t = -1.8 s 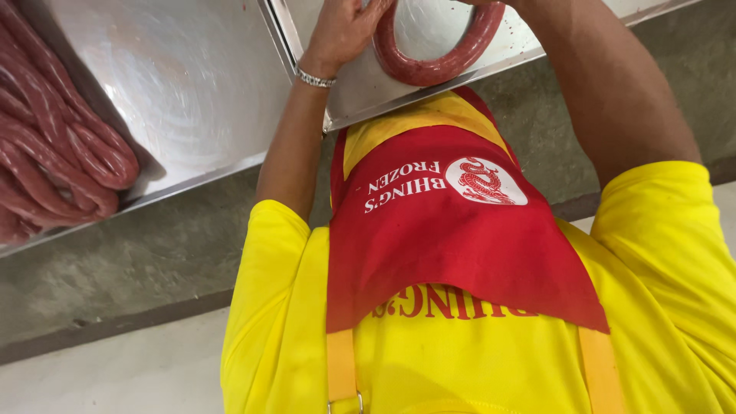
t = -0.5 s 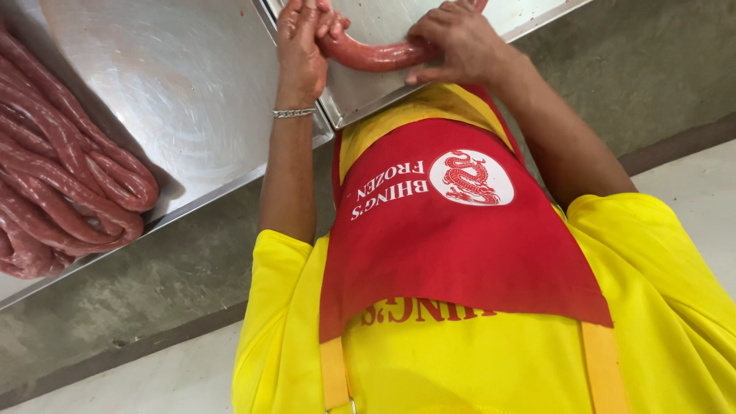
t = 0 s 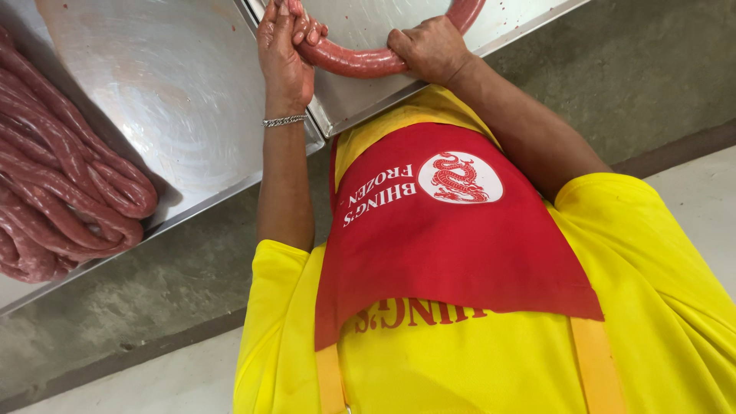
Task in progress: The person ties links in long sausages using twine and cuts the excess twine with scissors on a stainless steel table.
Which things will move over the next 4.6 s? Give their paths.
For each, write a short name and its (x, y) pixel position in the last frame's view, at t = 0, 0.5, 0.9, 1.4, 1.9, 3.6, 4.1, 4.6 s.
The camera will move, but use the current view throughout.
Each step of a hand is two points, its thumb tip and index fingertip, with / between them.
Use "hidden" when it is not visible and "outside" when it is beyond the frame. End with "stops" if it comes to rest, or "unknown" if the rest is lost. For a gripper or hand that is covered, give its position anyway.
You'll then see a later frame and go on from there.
linked sausage: (379, 63) (411, 46) (426, 49) (411, 63) (402, 71) (406, 53) outside (411, 12)
left hand: (284, 2)/(297, 18) (298, 8)/(310, 17) (303, 11)/(316, 20) (361, 15)/(370, 21) (366, 33)/(371, 46) (277, 55)/(286, 55) (267, 54)/(273, 48) (276, 45)/(284, 40)
right hand: (396, 54)/(401, 45) (357, 93)/(355, 51) (351, 85)/(365, 56) (378, 29)/(375, 23) (398, 29)/(404, 13) unknown

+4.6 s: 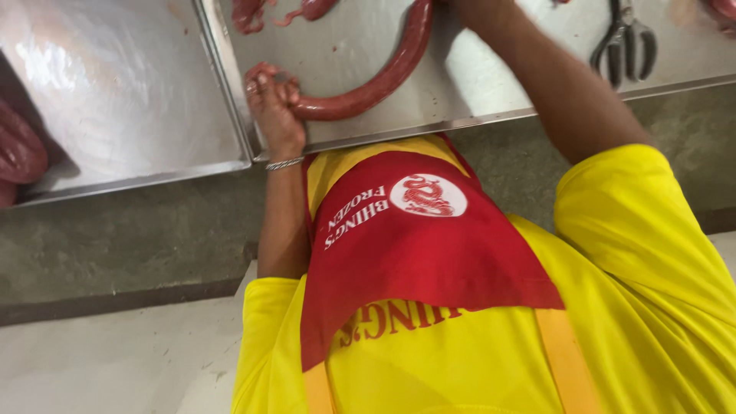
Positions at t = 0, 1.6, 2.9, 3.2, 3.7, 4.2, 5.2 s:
linked sausage: (391, 78) (361, 76) (375, 96) (376, 64) (371, 83) (359, 90) (369, 86)
length of thin twine: hidden hidden hidden (516, 103) (358, 99) (483, 124) hidden
left hand: (261, 73)/(269, 71) (251, 75)/(264, 73) (278, 83)/(288, 77) (274, 78)/(285, 70) (267, 68)/(279, 67) (265, 59)/(277, 60) (274, 67)/(283, 65)

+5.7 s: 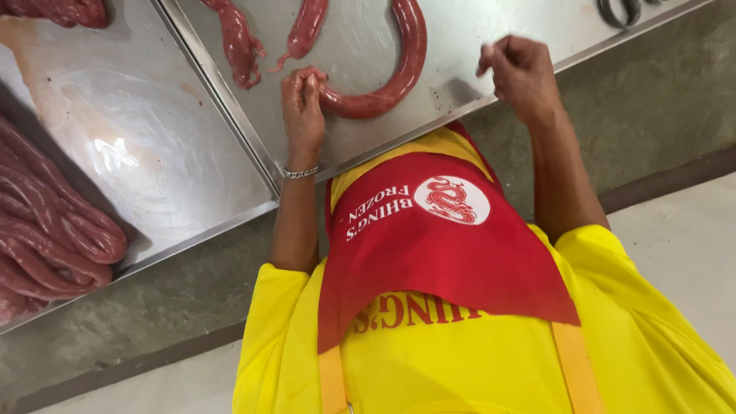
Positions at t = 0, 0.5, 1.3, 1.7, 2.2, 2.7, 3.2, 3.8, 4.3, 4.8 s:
linked sausage: (404, 78) (436, 62) (374, 74) (371, 77) (377, 77) (381, 74) outside outside outside outside
scissors: (627, 9) (627, 9) outside (429, 78) (364, 118) (341, 112) (345, 115) outside outside outside
length of thin twine: hidden (422, 102) (454, 78) (356, 95) (387, 95) (420, 77) stops
left hand: (310, 78)/(316, 76) (288, 68)/(308, 71) (259, 94)/(260, 102) (281, 105)/(275, 94) (290, 107)/(295, 113) (297, 113)/(301, 113) (292, 113)/(298, 119) (273, 127)/(282, 129) (284, 137)/(286, 132) (291, 129)/(290, 122)
right hand: (482, 49)/(482, 63) (454, 138)/(452, 140) (607, 19)/outside (471, 114)/(433, 88) (385, 132)/(388, 140) (345, 137)/(350, 131) (340, 137)/(356, 137) outside outside outside

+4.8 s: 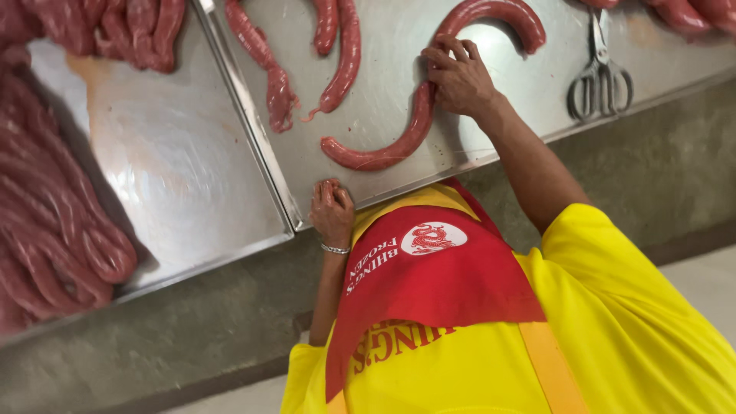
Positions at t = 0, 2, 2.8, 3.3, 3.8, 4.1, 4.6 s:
linked sausage: (429, 83) (553, 22) hidden hidden hidden hidden hidden
length of thin twine: (454, 152) hidden (364, 186) (363, 186) (361, 202) (350, 218) (311, 236)
left hand: (336, 190)/(336, 184) (387, 170)/(393, 172) unknown
right hand: (437, 87)/(432, 80) (512, 101)/(514, 77) (420, 166)/(423, 167) (420, 171)/(417, 163) (399, 192)/(398, 189) (381, 188)/(375, 184) (368, 212)/(360, 211)

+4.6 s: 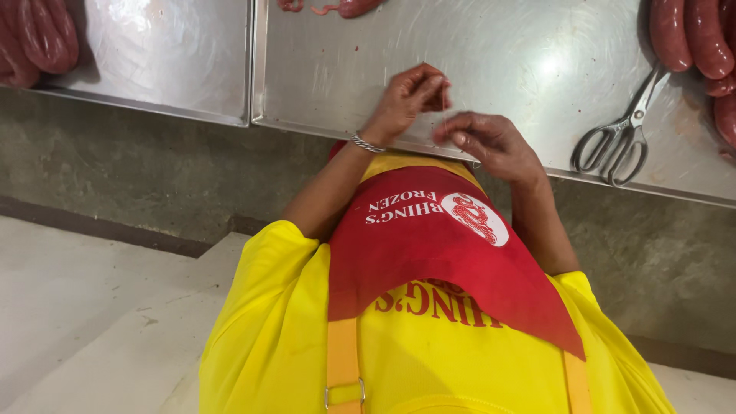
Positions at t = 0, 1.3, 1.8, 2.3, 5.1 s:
length of thin twine: (443, 113) (576, 66) (572, 107) stops
sausage with loose casing end: (290, 5) (290, 5) outside outside (419, 93)
left hand: (441, 82)/(446, 90) (433, 34)/(429, 35) unknown
right hand: (456, 138)/(443, 133) (559, 83)/(600, 57) (481, 37)/(498, 7) (418, 46)/(421, 40) (500, 56)/(504, 40)

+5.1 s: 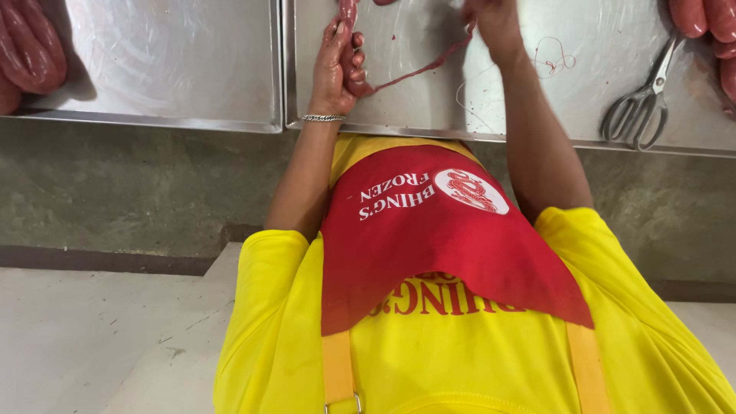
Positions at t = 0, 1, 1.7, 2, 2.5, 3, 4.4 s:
sausage with loose casing end: (354, 63) (324, 61) (317, 6) (308, 21) (289, 11) (312, 18) (296, 1)
left hand: (340, 28)/(344, 15) (404, 95)/(402, 89) (362, 80)/(357, 75) (370, 49)/(357, 45) (349, 13)/(330, 29) (341, 10)/outside (428, 99)/(429, 95)
right hand: (448, 11)/outside (439, 90)/(429, 84) (519, 100)/(513, 101) (517, 101)/(510, 104) (474, 114)/(462, 102) (460, 108)/(454, 103) (437, 100)/(432, 102)

